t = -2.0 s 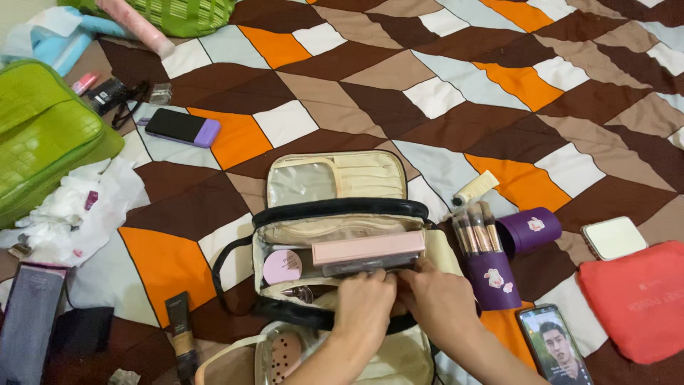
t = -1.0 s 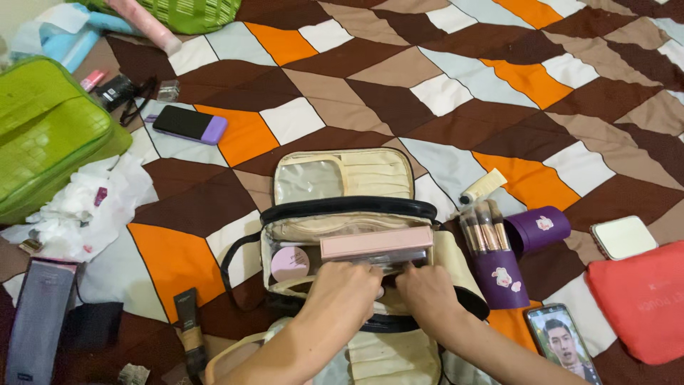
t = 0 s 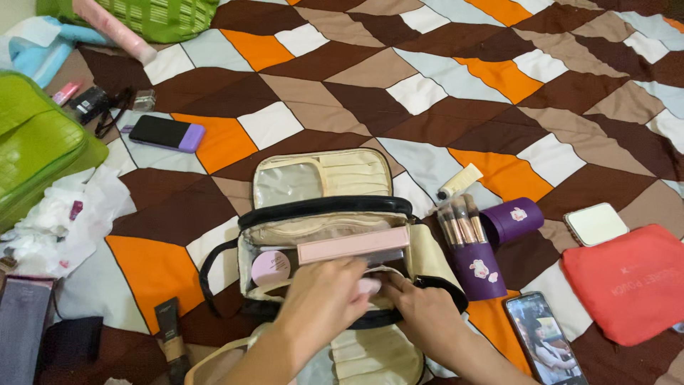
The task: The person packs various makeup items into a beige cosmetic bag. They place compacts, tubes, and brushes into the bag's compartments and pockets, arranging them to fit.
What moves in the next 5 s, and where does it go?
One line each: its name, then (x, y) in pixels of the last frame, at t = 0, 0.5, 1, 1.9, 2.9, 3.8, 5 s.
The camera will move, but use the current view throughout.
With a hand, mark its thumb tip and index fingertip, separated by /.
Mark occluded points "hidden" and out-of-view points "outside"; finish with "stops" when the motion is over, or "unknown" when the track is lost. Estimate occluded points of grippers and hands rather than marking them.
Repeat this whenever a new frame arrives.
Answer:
small pale pink bottle: (369, 286) (427, 308) (410, 344) (413, 346) (417, 339) (331, 282) (352, 289)
round peach compact: hidden (362, 288) (393, 297) hidden (388, 293) hidden hidden
left hand: (362, 300)/(352, 289) (365, 275)/(365, 271) (380, 295)/(388, 282) (379, 296)/(385, 283) (373, 294)/(392, 274) (341, 290)/(335, 274) (354, 298)/(348, 281)
right hand: (405, 324)/(387, 289) (418, 320)/(420, 303) (412, 351)/(408, 335) (417, 351)/(413, 341) (406, 344)/(401, 325) (350, 289)/(364, 286) (396, 322)/(369, 301)

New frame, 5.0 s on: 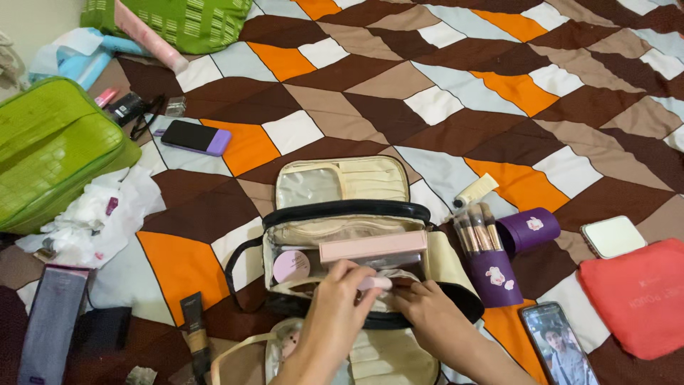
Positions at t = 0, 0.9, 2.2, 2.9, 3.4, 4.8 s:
small pale pink bottle: (375, 283) (408, 272) hidden hidden hidden hidden
left hand: (378, 292)/(371, 276) (391, 294)/(398, 284) (411, 293)/(418, 279) (409, 282)/(413, 278) (399, 290)/(408, 287) (380, 301)/(385, 288)
right hand: (415, 320)/(389, 299) (424, 326)/(410, 315) (412, 309)/(401, 285) (420, 317)/(411, 301) (417, 310)/(412, 303) (410, 332)/(398, 303)

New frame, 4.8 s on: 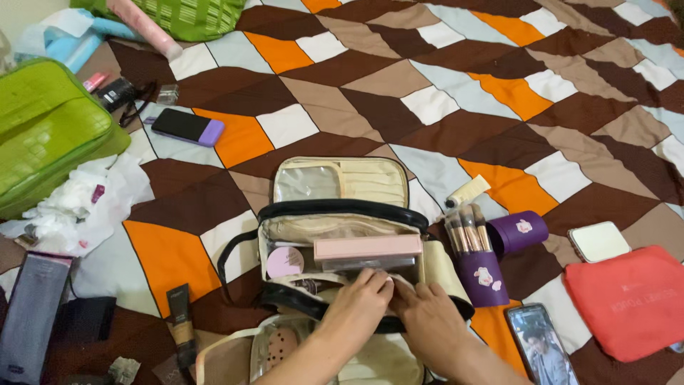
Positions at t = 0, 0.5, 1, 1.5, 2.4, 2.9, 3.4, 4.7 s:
left hand: (377, 302)/(383, 289) (352, 299)/(371, 282) (361, 303)/(376, 288) (385, 307)/(378, 296) (363, 276)/(369, 231) (371, 270)/(395, 237) (367, 264)/(389, 226) (370, 270)/(392, 230)
right hand: (407, 333)/(395, 304) (391, 344)/(394, 301) (381, 335)/(388, 276) (398, 298)/(392, 282) (400, 317)/(397, 297) (392, 338)/(376, 287) (380, 332)/(374, 282) (369, 336)/(375, 294)

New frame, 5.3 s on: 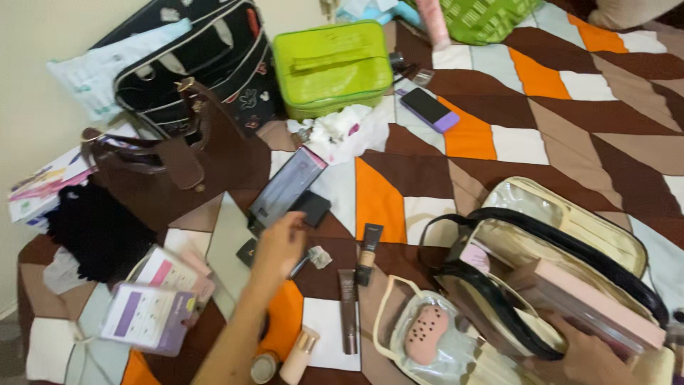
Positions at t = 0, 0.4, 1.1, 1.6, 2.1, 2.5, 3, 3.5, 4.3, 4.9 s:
small black square compact: (247, 252) (247, 252) (247, 252) (247, 252) (255, 239) (255, 239) (473, 238) (515, 258) (516, 266) hidden
left hand: (300, 233)/(300, 214) (256, 255)/(250, 238) (272, 286)/(256, 283) (326, 262)/(307, 265) (257, 251)/(256, 232) (264, 248)/(256, 228) (475, 258)/(481, 227) (500, 273)/(515, 244) (500, 273)/(508, 257) (453, 244)/(451, 233)
right hand: (527, 363)/(541, 316) (532, 351)/(545, 309) (532, 345)/(545, 304) (533, 357)/(554, 310) (528, 345)/(540, 306) (535, 345)/(547, 307) (527, 351)/(543, 318) (529, 360)/(537, 317) (528, 363)/(533, 311) (521, 349)/(524, 308)

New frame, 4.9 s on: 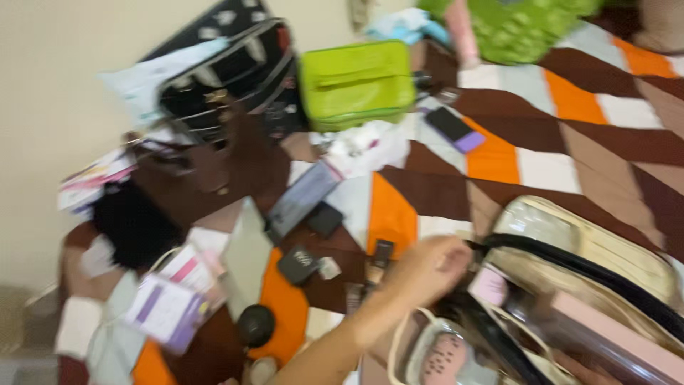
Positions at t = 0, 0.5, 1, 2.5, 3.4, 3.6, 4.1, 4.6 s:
stack of clear plastic cases: (173, 299) (173, 299) (210, 267) (668, 360) (636, 359) (637, 361) (597, 356) (578, 350)
left hand: (453, 266)/(451, 254) (151, 316)/(135, 342) (204, 257)/(196, 255) (636, 361)/(668, 343) (610, 351)/(645, 343) (593, 346)/(635, 339) (604, 364)/(630, 353) (598, 362)/(609, 352)

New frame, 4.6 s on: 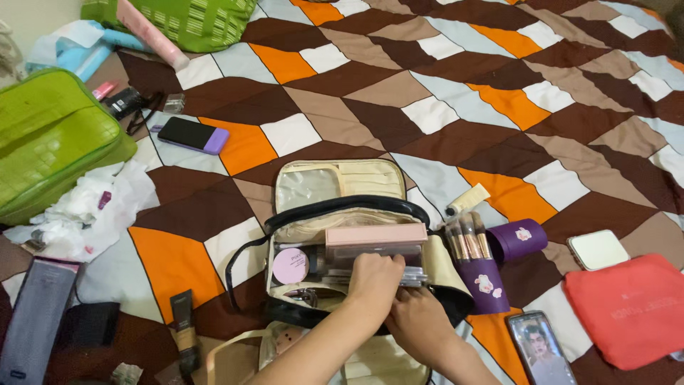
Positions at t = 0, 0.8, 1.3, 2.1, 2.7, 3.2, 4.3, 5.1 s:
small pink bottle: hidden hidden hidden outside outside hidden (366, 282) (412, 291)
left hand: (391, 279)/(393, 266) (382, 291)/(390, 265) (332, 312)/(320, 272) (343, 277)/(330, 286) (90, 361)/(84, 349) outside (370, 288)/(363, 268) (402, 303)/(406, 287)
right hand: (385, 315)/(390, 307) (399, 316)/(394, 301) (427, 289)/(437, 245) (419, 281)/(425, 264) (406, 249)/(410, 219) unknown

